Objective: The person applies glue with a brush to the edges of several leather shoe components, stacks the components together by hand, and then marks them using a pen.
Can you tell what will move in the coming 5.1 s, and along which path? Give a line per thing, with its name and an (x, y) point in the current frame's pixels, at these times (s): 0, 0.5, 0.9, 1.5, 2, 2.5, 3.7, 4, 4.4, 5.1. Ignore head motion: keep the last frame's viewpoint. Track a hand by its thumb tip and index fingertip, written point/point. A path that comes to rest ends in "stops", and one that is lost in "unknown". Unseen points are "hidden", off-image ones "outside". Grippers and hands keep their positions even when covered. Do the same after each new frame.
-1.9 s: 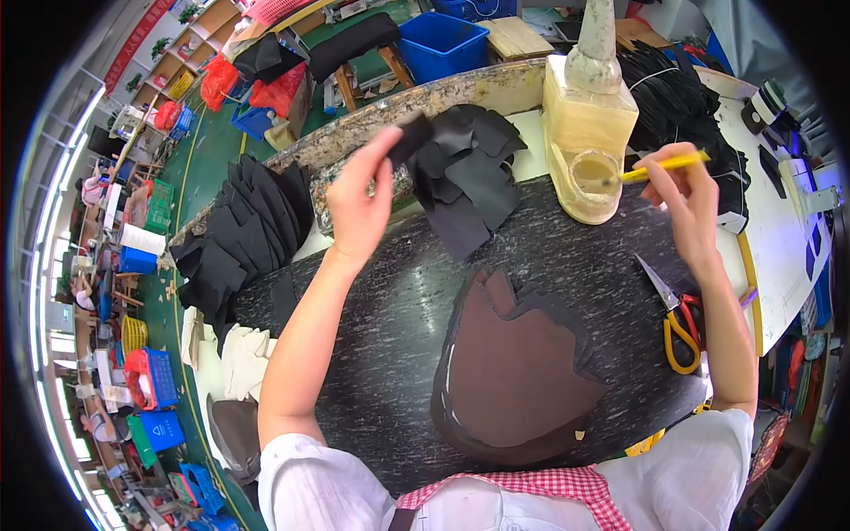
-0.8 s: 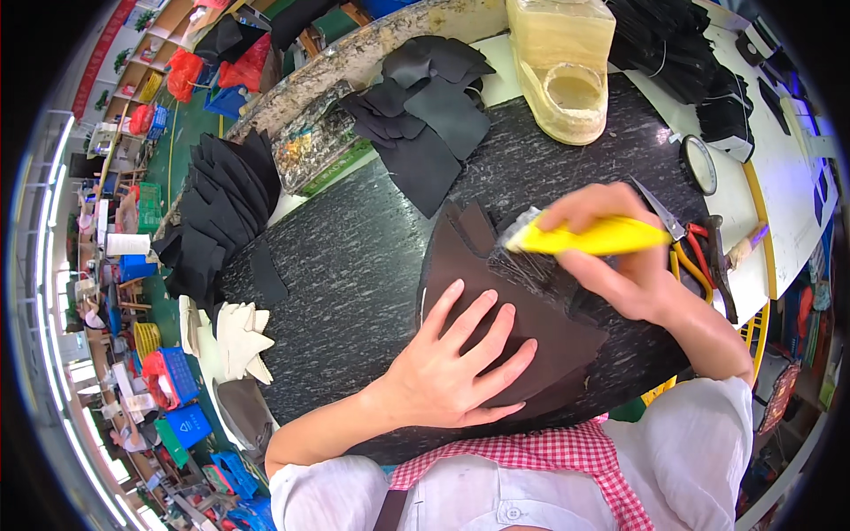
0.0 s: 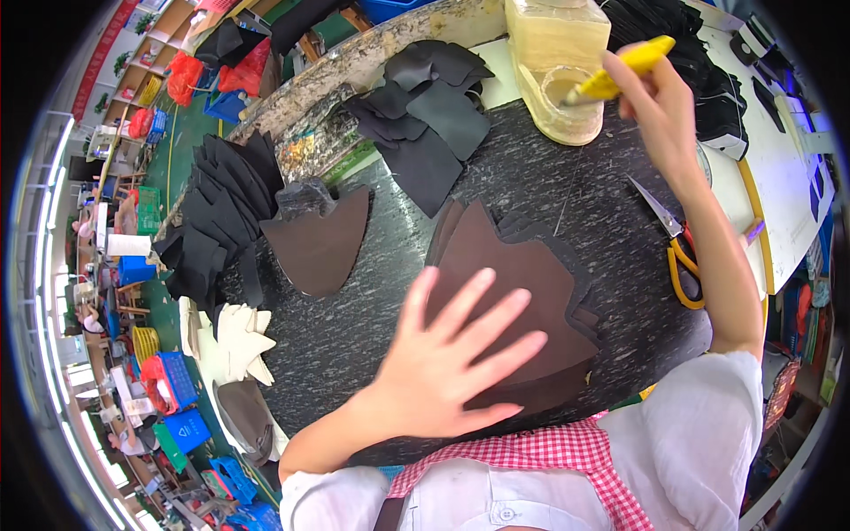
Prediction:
yellow glue brush: (618, 72) (618, 329) (639, 297) (612, 163) (610, 333) (651, 145) (628, 340) (661, 151) (597, 234) (594, 172)
brown leather shoe piece: hidden hidden hidden (482, 324) (482, 324) (361, 378) (296, 395) stops
brown leather shoe piece: hidden hidden hidden hidden hidden (490, 315) (490, 315) (436, 351) (326, 321) (326, 321)
left hand: (505, 406)/(536, 338) (483, 409)/(523, 363) (480, 383)/(519, 354) (480, 398)/(499, 339) (484, 404)/(507, 347) (381, 409)/(368, 377) (498, 399)/(520, 352) (417, 399)/(429, 365) (499, 400)/(515, 346) (497, 403)/(512, 349)
right hand: (602, 63)/(610, 65) (597, 344)/(610, 323) (619, 307)/(626, 289) (609, 139)/(605, 148) (590, 354)/(601, 331) (634, 140)/(632, 128) (616, 358)/(625, 339) (657, 137)/(651, 132) (603, 214)/(599, 211) (581, 159)/(586, 169)

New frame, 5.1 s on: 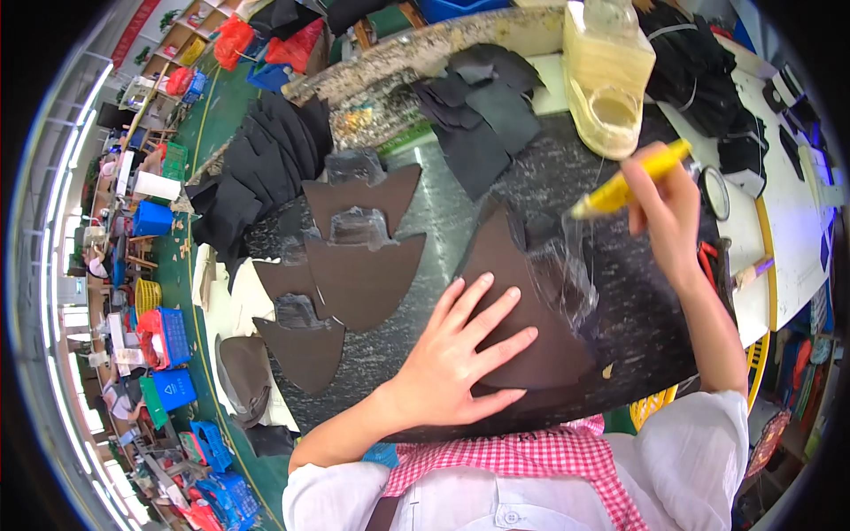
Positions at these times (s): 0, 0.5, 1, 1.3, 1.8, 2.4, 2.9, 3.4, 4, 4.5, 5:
yellow glue brush: (630, 181) (642, 92) (674, 107) (612, 290) (604, 333) (691, 159) (644, 88) (576, 256) (495, 309) (487, 287) (495, 293)
brown leather shoe piece: (521, 305) (478, 269) (270, 374) stops
brown leather shoe piece: hidden (510, 325) (510, 325) (510, 325) (510, 325) (423, 310) (233, 329) stops
left hand: (510, 391)/(535, 336) (389, 370)/(393, 330) (490, 413)/(509, 357) (486, 404)/(520, 354) (478, 399)/(525, 348) (396, 365)/(394, 318) (494, 402)/(518, 347) (491, 393)/(517, 334) (496, 400)/(524, 333) (506, 397)/(533, 329) (513, 399)/(539, 329)
right hand: (620, 167)/(623, 178) (629, 85)/(646, 95) (659, 102)/(657, 104) (598, 303)/(602, 279) (592, 350)/(605, 332) (667, 142)/(667, 136) (632, 76)/(639, 92) (550, 272)/(563, 252) (495, 299)/(472, 289) (479, 280)/(475, 272) (488, 282)/(480, 276)

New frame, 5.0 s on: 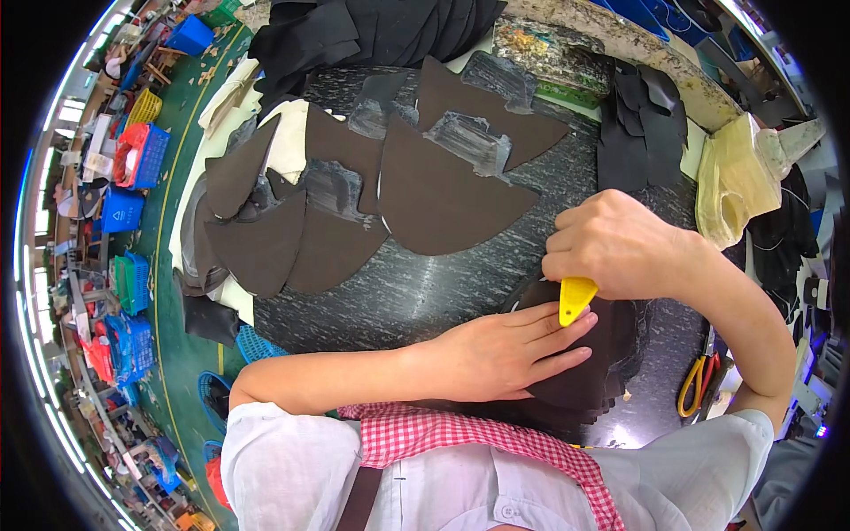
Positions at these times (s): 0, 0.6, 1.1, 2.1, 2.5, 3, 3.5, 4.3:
yellow glue brush: (575, 295) (592, 309) (584, 317) (736, 280) (660, 325) (702, 401) (640, 406) (750, 282)
brown leather shoe piece: hidden hidden hidden (561, 327) (561, 327) (416, 317) (392, 315) (392, 315)
brown leather shoe piece: hidden hidden hidden hidden hidden (581, 351) (581, 351) (367, 37)
left hand: (516, 398)/(588, 348) (517, 403)/(588, 353) (526, 401)/(583, 352) (519, 401)/(572, 369) (511, 397)/(567, 372) (433, 383)/(473, 351) (508, 408)/(560, 382) (401, 112)/(398, 54)
right hand: (573, 280)/(571, 270) (587, 298)/(576, 280) (576, 294)/(585, 284) (760, 264)/(746, 258) (651, 336)/(657, 324) (703, 403)/(698, 387) (630, 383)/(638, 383) (763, 279)/(747, 270)

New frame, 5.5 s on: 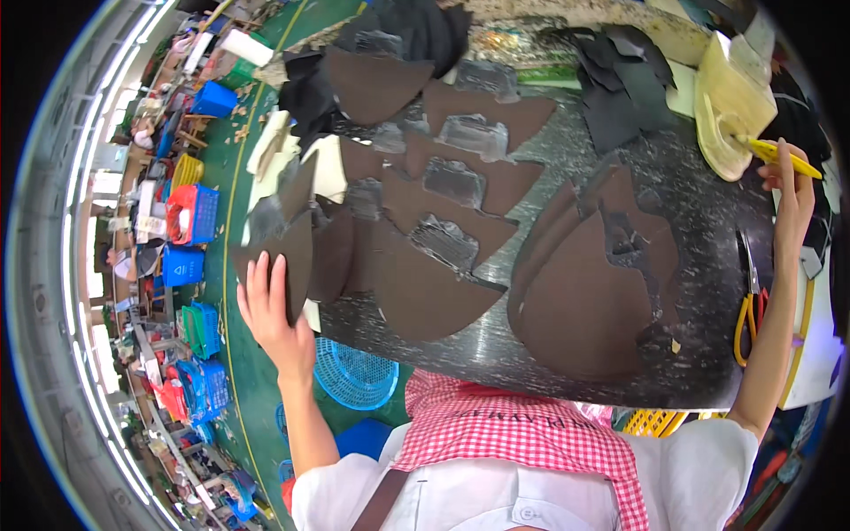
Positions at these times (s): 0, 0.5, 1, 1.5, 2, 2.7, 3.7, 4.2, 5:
yellow glue brush: (777, 155) (689, 302) (673, 259) (743, 122) (676, 284) (755, 224) (660, 356) (740, 133) (669, 338)
brown leather shoe piece: (279, 259) (316, 280) stops
brown leather shoe piece: (582, 303) (582, 303) (582, 303) (287, 132) (315, 132) (315, 132) hidden hidden hidden
brown leather shoe piece: hidden hidden hidden (565, 302) (565, 302) (557, 288) (345, 148) stops
brown leather shoe piece: hidden hidden hidden hidden hidden hidden (556, 293) (322, 205) (316, 173)
left hand: (319, 301)/(291, 264) (536, 376)/(578, 337) (533, 365)/(578, 326) (309, 184)/(297, 137) (526, 370)/(578, 331) (483, 305)/(523, 259) (537, 373)/(575, 344) (407, 273)/(399, 221) (532, 358)/(566, 312)
right hand: (772, 147)/(766, 145) (660, 305)/(669, 295) (638, 268)/(651, 260) (734, 118)/(740, 122) (669, 281)/(675, 275) (747, 204)/(746, 204) (639, 363)/(656, 347) (735, 126)/(741, 129) (641, 342)/(656, 333)

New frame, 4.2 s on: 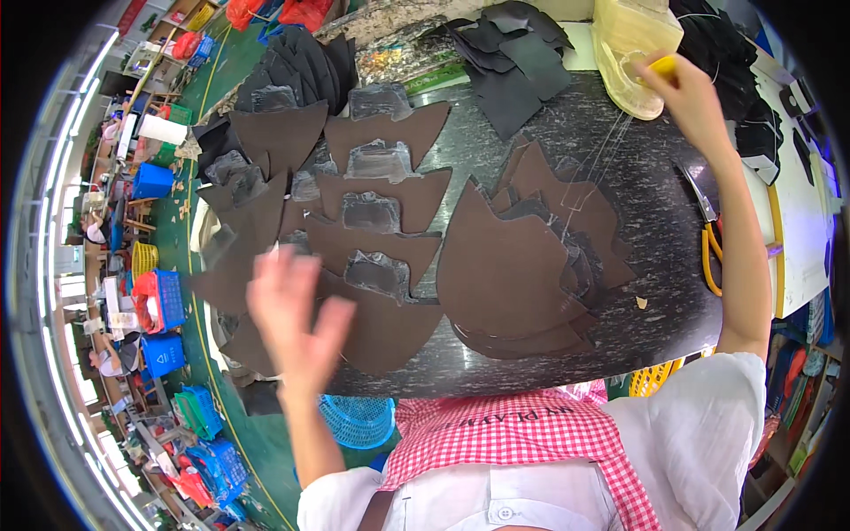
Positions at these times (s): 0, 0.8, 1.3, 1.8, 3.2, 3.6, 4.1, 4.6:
yellow glue brush: (656, 69) (632, 304) (685, 80) (586, 252) (600, 262) (646, 283) (716, 117) (656, 183)
brown leather shoe piece: (252, 272) (234, 245) stops
brown leather shoe piece: (502, 272) (502, 272) (252, 301) (254, 313) stops
brown leather shoe piece: hidden hidden hidden hidden (528, 283) (528, 283) (308, 208) (315, 222)
left hand: (350, 314)/(327, 267) (500, 360)/(519, 308) (314, 340)/(281, 304) (501, 361)/(524, 313) (508, 359)/(548, 315) (508, 357)/(547, 314) (432, 331)/(453, 265) (492, 358)/(538, 308)
right hand: (648, 63)/(657, 64) (603, 317)/(616, 303) (671, 77)/(671, 82) (587, 280)/(594, 265) (600, 283)/(606, 268) (630, 293)/(634, 280) (706, 107)/(701, 108) (636, 179)/(626, 143)

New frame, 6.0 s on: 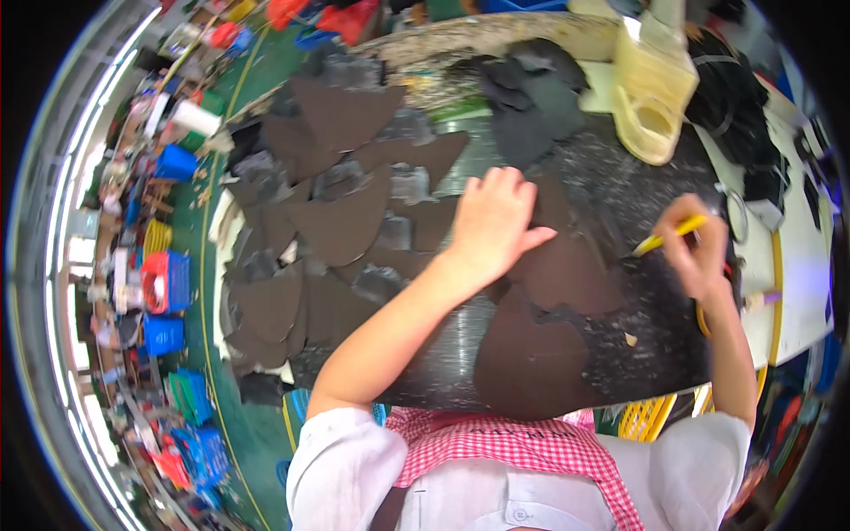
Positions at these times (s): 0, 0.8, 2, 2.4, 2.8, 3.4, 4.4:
yellow glue brush: (667, 235) (649, 205) (629, 222) (696, 153) (715, 209) (645, 386) (659, 63)
brown leather shoe piece: (558, 246) (334, 180) stops
left hand: (539, 235)/(524, 187) (531, 296)/(551, 245) (512, 277)/(531, 239) (516, 358)/(535, 318) (498, 418)/(542, 370) (504, 413)/(547, 371) (516, 157)/(518, 135)
right hand: (662, 218)/(664, 215) (626, 198)/(632, 198) (606, 232)/(614, 222) (672, 152)/(681, 153) (721, 188)/(713, 193) (625, 386)/(641, 378) (627, 103)/(615, 90)

